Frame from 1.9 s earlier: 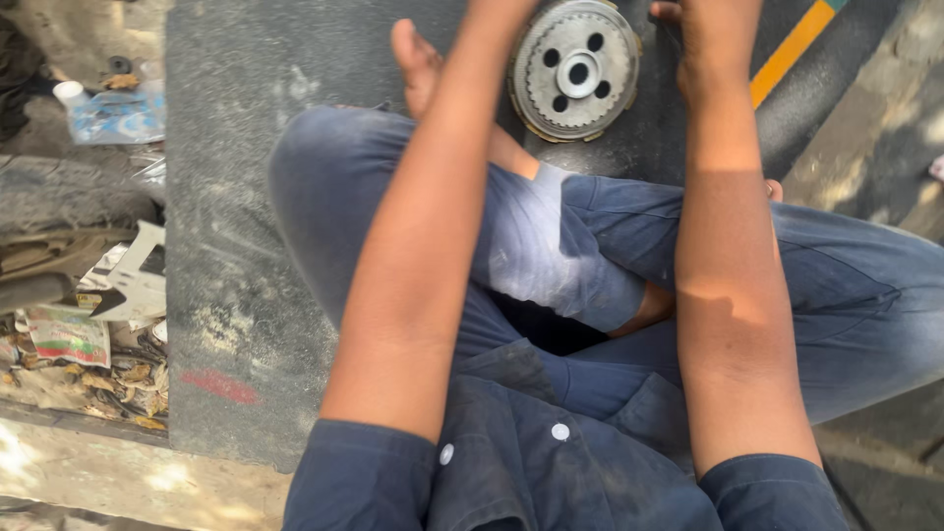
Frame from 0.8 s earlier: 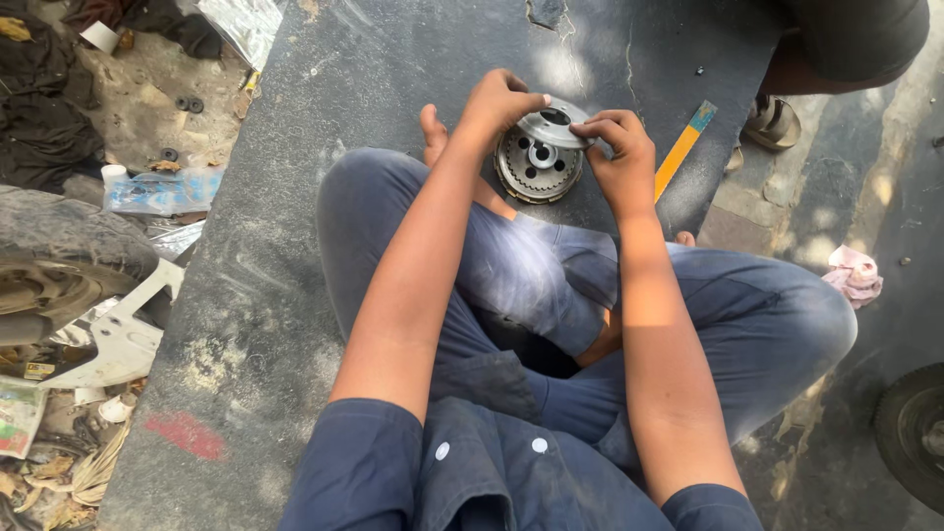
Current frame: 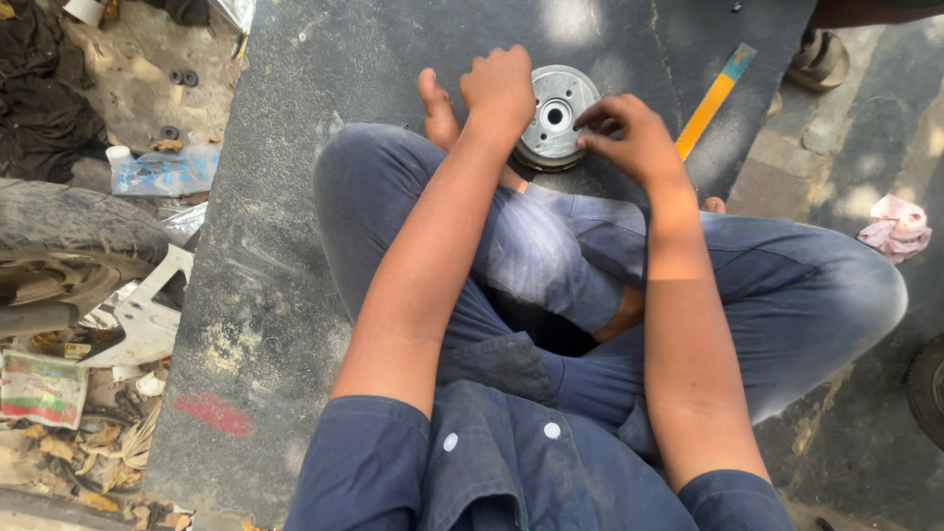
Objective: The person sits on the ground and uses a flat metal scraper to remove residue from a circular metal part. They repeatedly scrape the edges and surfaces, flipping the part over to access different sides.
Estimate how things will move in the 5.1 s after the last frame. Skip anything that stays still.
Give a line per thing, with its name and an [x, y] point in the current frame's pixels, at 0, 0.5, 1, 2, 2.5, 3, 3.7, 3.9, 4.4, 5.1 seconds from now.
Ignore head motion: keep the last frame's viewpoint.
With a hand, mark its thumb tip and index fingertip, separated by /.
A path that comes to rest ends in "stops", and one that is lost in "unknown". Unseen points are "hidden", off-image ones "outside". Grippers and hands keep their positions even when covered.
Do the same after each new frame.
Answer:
round metal clutch hub with stacked plates: [550, 156] [560, 153] [577, 127] [613, 80] [602, 81] [609, 95] [611, 76] [612, 81] [611, 82] [604, 86]
silver clutch pressure plate: [556, 112] [562, 120] [575, 109] hidden hidden hidden hidden hidden hidden hidden
yellow and blue flat scraper blade: [714, 100] [714, 100] [714, 100] [714, 100] [714, 100] [718, 116] [698, 92] [667, 86] [625, 87] [622, 79]
left hand: [516, 91]/[517, 75] [544, 102]/[518, 93] [558, 123]/[547, 81] [533, 74]/[562, 31] [544, 105]/[542, 39] [589, 161]/[575, 40] [601, 84]/[554, 60] [571, 70]/[555, 73] [571, 74]/[564, 63] [568, 75]/[549, 73]
right hand: [580, 146]/[584, 122] [577, 141]/[605, 115] [585, 150]/[624, 104] [597, 105]/[599, 66] [573, 123]/[575, 104] [693, 122]/[742, 112] [703, 82]/[705, 73] [665, 85]/[688, 42] [627, 94]/[633, 48] [629, 96]/[636, 50]

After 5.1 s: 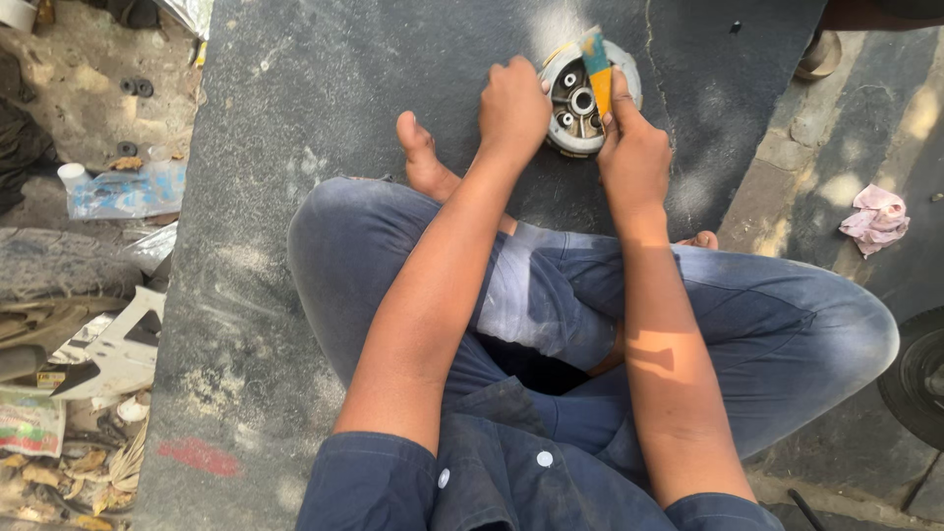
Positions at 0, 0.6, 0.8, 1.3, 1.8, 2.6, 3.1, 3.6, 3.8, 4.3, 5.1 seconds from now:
round metal clutch hub with stacked plates: [584, 100] [583, 93] [585, 91] [579, 89] [576, 78] [575, 78] [564, 104] [572, 116] [571, 109] [583, 107] [593, 97]
yellow and blue flat scraper blade: [603, 96] [615, 92] [607, 92] [578, 101] [607, 110] [644, 110] [653, 147] [639, 148] [645, 160] [646, 137] [661, 112]
left hand: [545, 81]/[525, 78] [585, 118]/[532, 79] [571, 106]/[531, 66] [548, 88]/[525, 17] [561, 95]/[521, 44] [537, 83]/[555, 18] [576, 125]/[540, 37] [589, 163]/[550, 50] [578, 163]/[563, 43] [588, 169]/[566, 39] [593, 163]/[579, 32]
right hand: [611, 112]/[619, 63] [617, 110]/[627, 60] [608, 113]/[617, 63] [593, 112]/[603, 59] [618, 112]/[620, 71] [659, 130]/[660, 96] [654, 150]/[648, 110] [648, 157]/[643, 118] [652, 162]/[649, 126] [649, 146]/[656, 113] [647, 154]/[647, 104]

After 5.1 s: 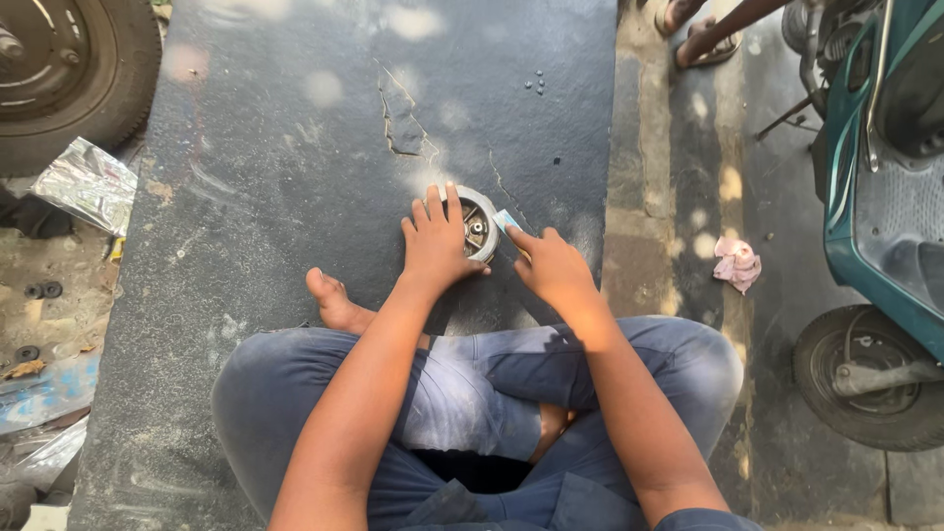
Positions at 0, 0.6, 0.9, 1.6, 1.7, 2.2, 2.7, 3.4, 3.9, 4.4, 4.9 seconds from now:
round metal clutch hub with stacked plates: [469, 226] [478, 226] [483, 225] [480, 226] [481, 227] [482, 231] [479, 233] [484, 244] [478, 233] [481, 233] [487, 235]
yellow and blue flat scraper blade: [512, 232] [508, 227] [505, 222] [503, 215] [504, 223] [493, 210] [495, 221] stops
left hand: [484, 273]/[446, 185] [486, 273]/[459, 185] [486, 274]/[465, 184] [480, 269]/[461, 180] [473, 257]/[460, 181] [467, 240]/[467, 186] [465, 235]/[467, 186] [473, 277]/[476, 192] [500, 274]/[436, 201] [485, 277]/[453, 190] [509, 272]/[451, 194]

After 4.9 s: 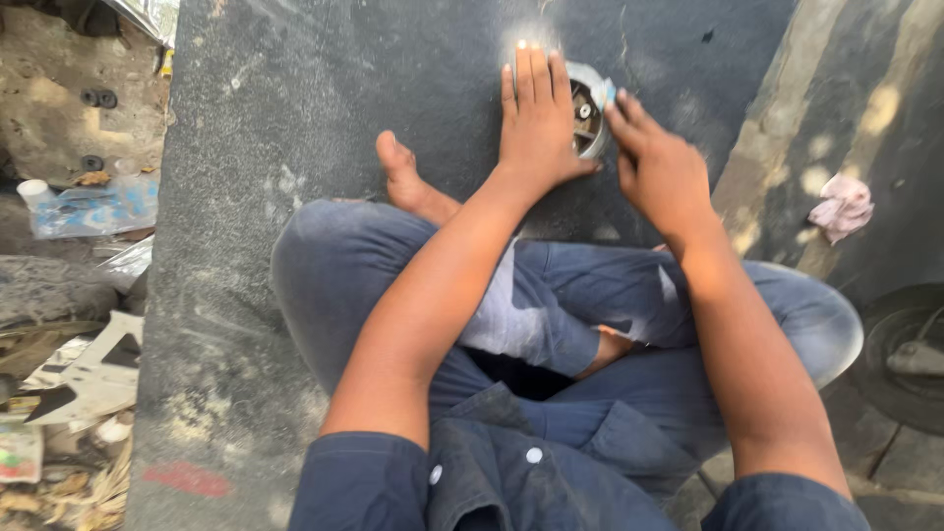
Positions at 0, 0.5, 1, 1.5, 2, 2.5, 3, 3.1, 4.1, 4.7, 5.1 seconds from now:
round metal clutch hub with stacked plates: [583, 112] [572, 116] [568, 103] [566, 100] [562, 104] [566, 108] [565, 109] [565, 113] [562, 120] [542, 128] [545, 129]
yellow and blue flat scraper blade: [606, 96] [601, 99] [596, 99] [633, 128] [607, 138] [606, 130] [603, 129] [604, 134] [600, 127] [586, 111] [615, 133]
left hand: [594, 165]/[554, 44] [578, 170]/[551, 52] [567, 150]/[538, 41] [570, 160]/[553, 43] [567, 159]/[560, 46] [566, 163]/[564, 50] [564, 166]/[564, 51] [566, 167]/[560, 49] [548, 179]/[574, 65] [509, 116]/[504, 106] [506, 101]/[504, 94]
right hand: [624, 152]/[606, 105] [618, 151]/[600, 110] [616, 155]/[596, 110] [622, 152]/[634, 95] [607, 165]/[607, 123] [606, 169]/[606, 126] [607, 164]/[603, 123] [607, 166]/[604, 125] [603, 171]/[598, 129] [609, 155]/[600, 103] [611, 154]/[630, 90]

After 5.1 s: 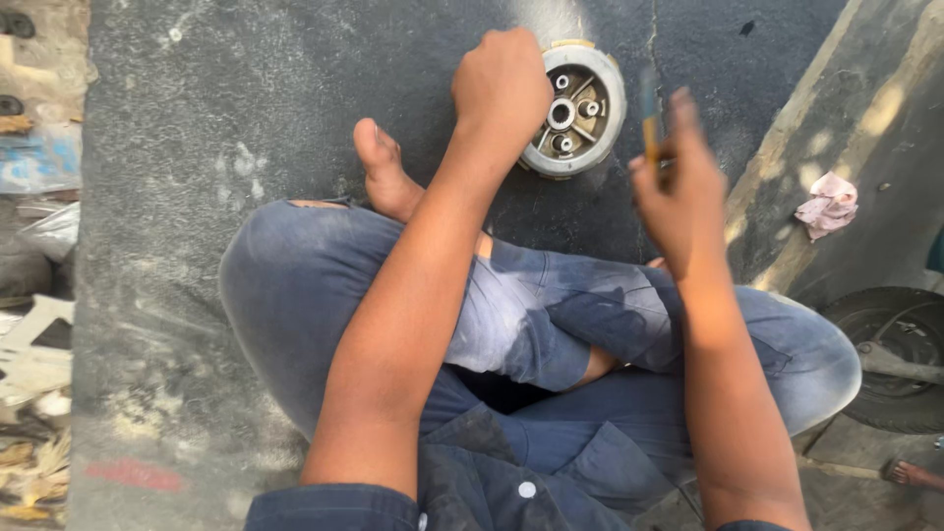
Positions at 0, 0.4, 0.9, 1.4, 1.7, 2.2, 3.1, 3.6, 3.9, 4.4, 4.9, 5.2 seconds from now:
round metal clutch hub with stacked plates: [566, 111] [562, 100] [567, 104] [567, 100] [568, 115] [584, 100] [655, 88] [651, 80] [648, 90] stops
yellow and blue flat scraper blade: [652, 133] [655, 112] [577, 141] [714, 120] [687, 148] [661, 133] [785, 172] [860, 154] [898, 138] [770, 130] [725, 155] [701, 162]
left hand: [524, 70]/[523, 60] [531, 62]/[529, 34] [537, 82]/[537, 42] [528, 85]/[536, 33] [538, 91]/[531, 19] [564, 92]/[549, 54] [616, 96]/[655, 45] [602, 95]/[640, 58] [610, 102]/[641, 73] [610, 97]/[638, 58] [606, 93]/[634, 57] [607, 98]/[622, 61]
right hand: [642, 156]/[681, 85] [647, 151]/[658, 120] [628, 193]/[635, 152] [697, 207]/[722, 167] [674, 211]/[688, 184] [652, 179]/[655, 182] [667, 168]/[677, 175] [689, 179]/[684, 180] [689, 179]/[689, 181] [667, 175]/[672, 180] [665, 177]/[668, 185] [651, 175]/[659, 180]

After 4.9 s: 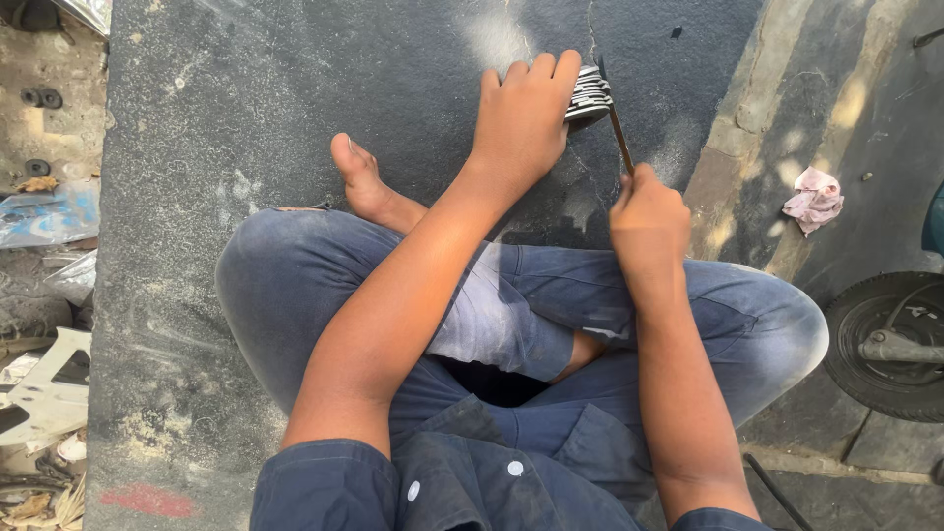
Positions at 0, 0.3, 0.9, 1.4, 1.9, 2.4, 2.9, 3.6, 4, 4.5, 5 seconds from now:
round metal clutch hub with stacked plates: [580, 96] [581, 98] [591, 124] [600, 124] [596, 123] [577, 136] [527, 153] [574, 137] [581, 113] [585, 112] [586, 106]
yellow and blue flat scraper blade: [618, 130] [621, 146] [676, 184] stops
left hand: [552, 109]/[565, 74] [555, 113]/[557, 79] [565, 127]/[588, 96] [588, 138]/[607, 89] [586, 135]/[596, 90] [565, 146]/[569, 98] [537, 138]/[532, 88] [557, 168]/[602, 123] [571, 138]/[604, 84] [571, 145]/[597, 90] [576, 135]/[588, 75]
right hand: [624, 176]/[630, 184] [619, 179]/[630, 183] [639, 119]/[607, 113] [669, 113]/[635, 108] [584, 168]/[639, 98] [574, 167]/[610, 129] [556, 159]/[569, 154] [603, 130]/[576, 133] [616, 111]/[611, 121] [578, 183]/[625, 117] [749, 114]/[808, 82]

